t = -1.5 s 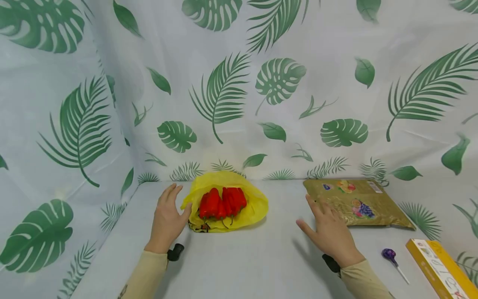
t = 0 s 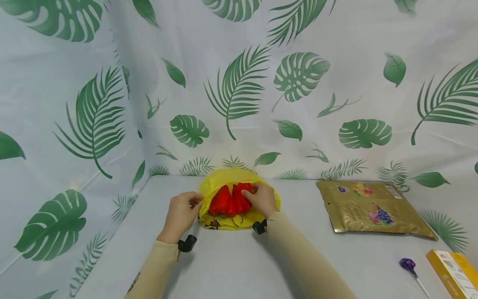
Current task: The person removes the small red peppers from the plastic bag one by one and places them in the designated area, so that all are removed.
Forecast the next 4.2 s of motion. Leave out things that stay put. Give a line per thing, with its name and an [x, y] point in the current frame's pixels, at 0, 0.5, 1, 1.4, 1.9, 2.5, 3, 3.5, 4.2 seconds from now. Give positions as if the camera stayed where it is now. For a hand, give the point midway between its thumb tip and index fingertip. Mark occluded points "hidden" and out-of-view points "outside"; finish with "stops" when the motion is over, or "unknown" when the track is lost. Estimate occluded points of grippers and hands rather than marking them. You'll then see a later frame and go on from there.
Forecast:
red pepper: [240, 198] [240, 197] [246, 208] [257, 239] [266, 255] [294, 254] [317, 255] [321, 253] hidden
right hand: [254, 189] [252, 193] [257, 209] [264, 236] [274, 252] [302, 250] [325, 252] [325, 244] [278, 220]

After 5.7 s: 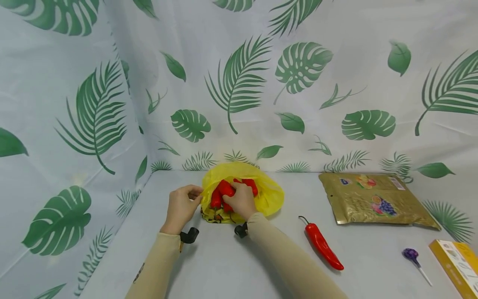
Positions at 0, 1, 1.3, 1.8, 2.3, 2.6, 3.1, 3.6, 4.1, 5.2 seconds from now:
red pepper: [227, 190] [262, 218] [279, 234] [305, 254] [320, 263] [323, 267] stops
right hand: [235, 189] [270, 218] [283, 232] [306, 252] [318, 261] [318, 252] [293, 216] [263, 192] [256, 189] [266, 195]

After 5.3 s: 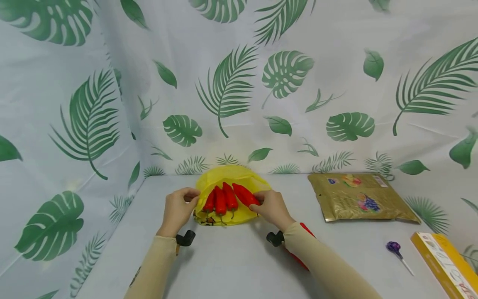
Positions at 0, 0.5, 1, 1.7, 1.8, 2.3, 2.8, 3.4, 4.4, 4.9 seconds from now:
red pepper: [246, 197] [256, 227] [268, 243] [277, 246] [277, 246] [275, 239] stops
red pepper: [230, 196] [230, 196] [230, 196] [230, 196] [230, 196] [230, 196] [228, 194] [229, 193] [240, 231] [257, 245]
right hand: [259, 201] [268, 231] [282, 251] [286, 253] [284, 249] [250, 213] [236, 200] [236, 199] [249, 235] [266, 251]

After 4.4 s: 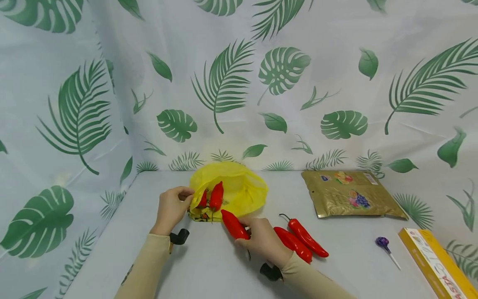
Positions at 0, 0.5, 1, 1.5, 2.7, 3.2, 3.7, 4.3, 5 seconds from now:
red pepper: [235, 227] [253, 241] [264, 242] [255, 239] stops
red pepper: [217, 196] [217, 196] [217, 196] [217, 196] [213, 190] [214, 193] [217, 203] [232, 231] [240, 241]
right hand: [244, 231] [260, 247] [267, 250] [257, 223] [220, 198] [223, 196] [226, 205] [239, 235] [251, 248]

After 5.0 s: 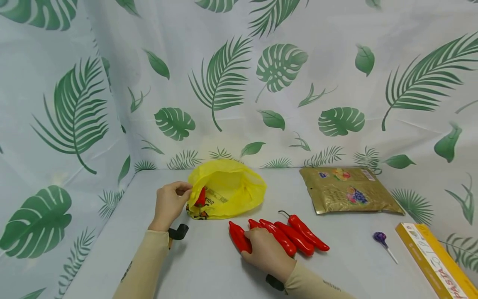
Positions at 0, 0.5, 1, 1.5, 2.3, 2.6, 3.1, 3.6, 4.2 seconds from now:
red pepper: [201, 197] [201, 197] [201, 197] [201, 197] [199, 189] [203, 188] [204, 196] [208, 223] [222, 243]
right hand: [251, 245] [251, 250] [236, 213] [211, 198] [205, 192] [207, 187] [212, 194] [218, 224] [231, 249]

